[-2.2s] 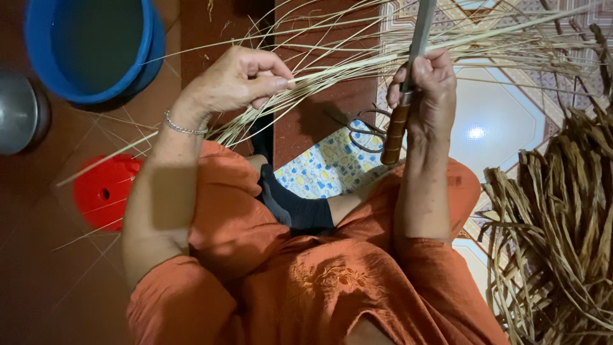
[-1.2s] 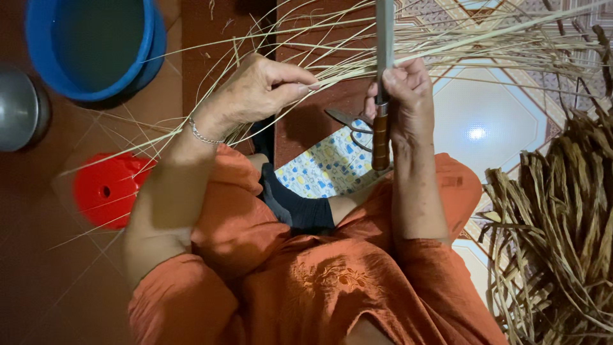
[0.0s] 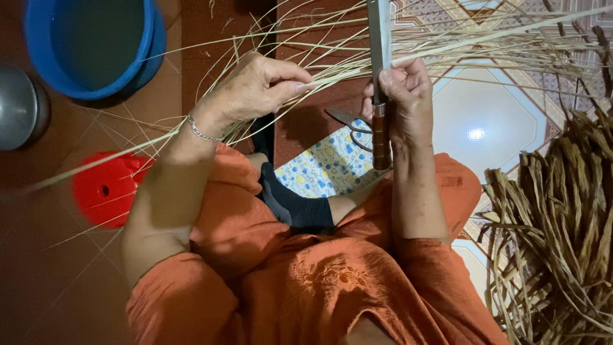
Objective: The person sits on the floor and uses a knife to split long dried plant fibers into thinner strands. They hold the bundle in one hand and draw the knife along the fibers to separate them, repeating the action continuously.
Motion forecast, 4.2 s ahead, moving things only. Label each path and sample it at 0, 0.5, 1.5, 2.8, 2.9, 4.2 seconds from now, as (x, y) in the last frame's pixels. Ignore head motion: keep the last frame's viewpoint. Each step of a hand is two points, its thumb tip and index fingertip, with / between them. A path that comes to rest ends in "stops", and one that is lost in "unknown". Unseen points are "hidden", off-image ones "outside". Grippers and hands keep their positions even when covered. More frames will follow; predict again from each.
knife with wooden handle: (380, 84) (395, 82) (365, 86) (411, 80) (417, 82) (346, 98)
long pale fiber strip: (326, 81) (317, 81) (319, 91) (316, 74) (317, 72) (319, 87)
left hand: (308, 89)/(313, 84) (293, 87)/(298, 88) (320, 93)/(322, 92) (285, 83)/(285, 82) (283, 79)/(284, 80) (315, 86)/(317, 86)
right hand: (383, 73)/(394, 67) (401, 64)/(409, 60) (365, 82)/(373, 75) (424, 60)/(433, 58) (426, 59)/(436, 56) (345, 95)/(347, 73)

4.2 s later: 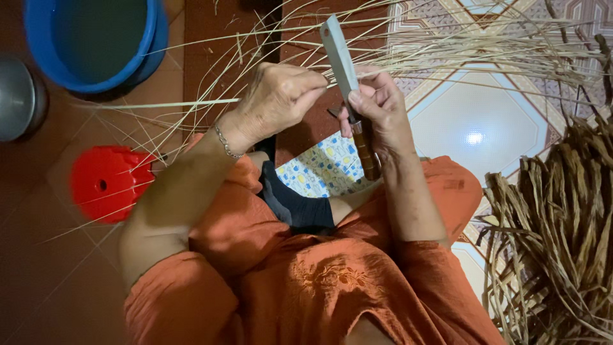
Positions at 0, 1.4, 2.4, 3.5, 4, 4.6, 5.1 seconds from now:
knife with wooden handle: (351, 98) (472, 82) (366, 94) (416, 85) (451, 84) (350, 103) (449, 99)
long pale fiber strip: (324, 85) (304, 52) (328, 95) (307, 83) (287, 78) (311, 82) (296, 77)
left hand: (320, 84)/(322, 85) (283, 55)/(286, 52) (332, 98)/(336, 96) (282, 90)/(289, 88) (258, 83)/(264, 82) (312, 84)/(311, 83) (294, 77)/(295, 78)
right hand: (350, 95)/(352, 72) (487, 56)/(488, 54) (369, 92)/(372, 83) (427, 67)/(432, 63) (471, 58)/(473, 58) (352, 98)/(353, 78) (470, 61)/(480, 27)

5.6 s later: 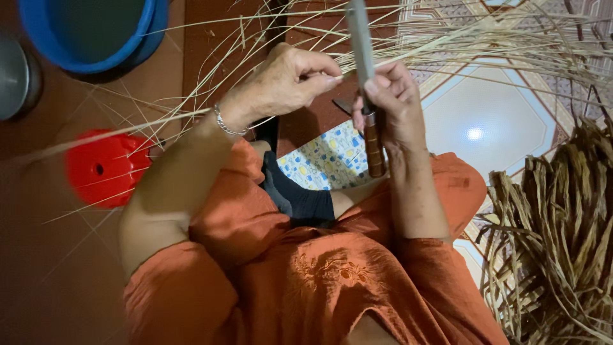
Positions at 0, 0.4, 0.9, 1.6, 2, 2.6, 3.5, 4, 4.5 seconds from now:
knife with wooden handle: (367, 88) (409, 84) (367, 88) (375, 85) (421, 84) (463, 85) (437, 83) (438, 83) (461, 86)
long pale fiber strip: (321, 81) (311, 70) (328, 75) (339, 74) (342, 74) (310, 60) (341, 62) (326, 63) (304, 63)
left hand: (334, 80)/(335, 82) (304, 73)/(308, 74) (323, 70)/(319, 79) (329, 75)/(336, 72) (325, 77)/(332, 74) (290, 62)/(297, 61) (290, 73)/(297, 71) (283, 74)/(289, 69) (276, 71)/(282, 69)
right hand: (367, 80)/(371, 73) (416, 60)/(422, 59) (368, 85)/(373, 66) (382, 80)/(383, 73) (426, 63)/(430, 61) (479, 51)/(483, 52) (450, 58)/(454, 57) (448, 56)/(454, 57) (480, 62)/(484, 60)

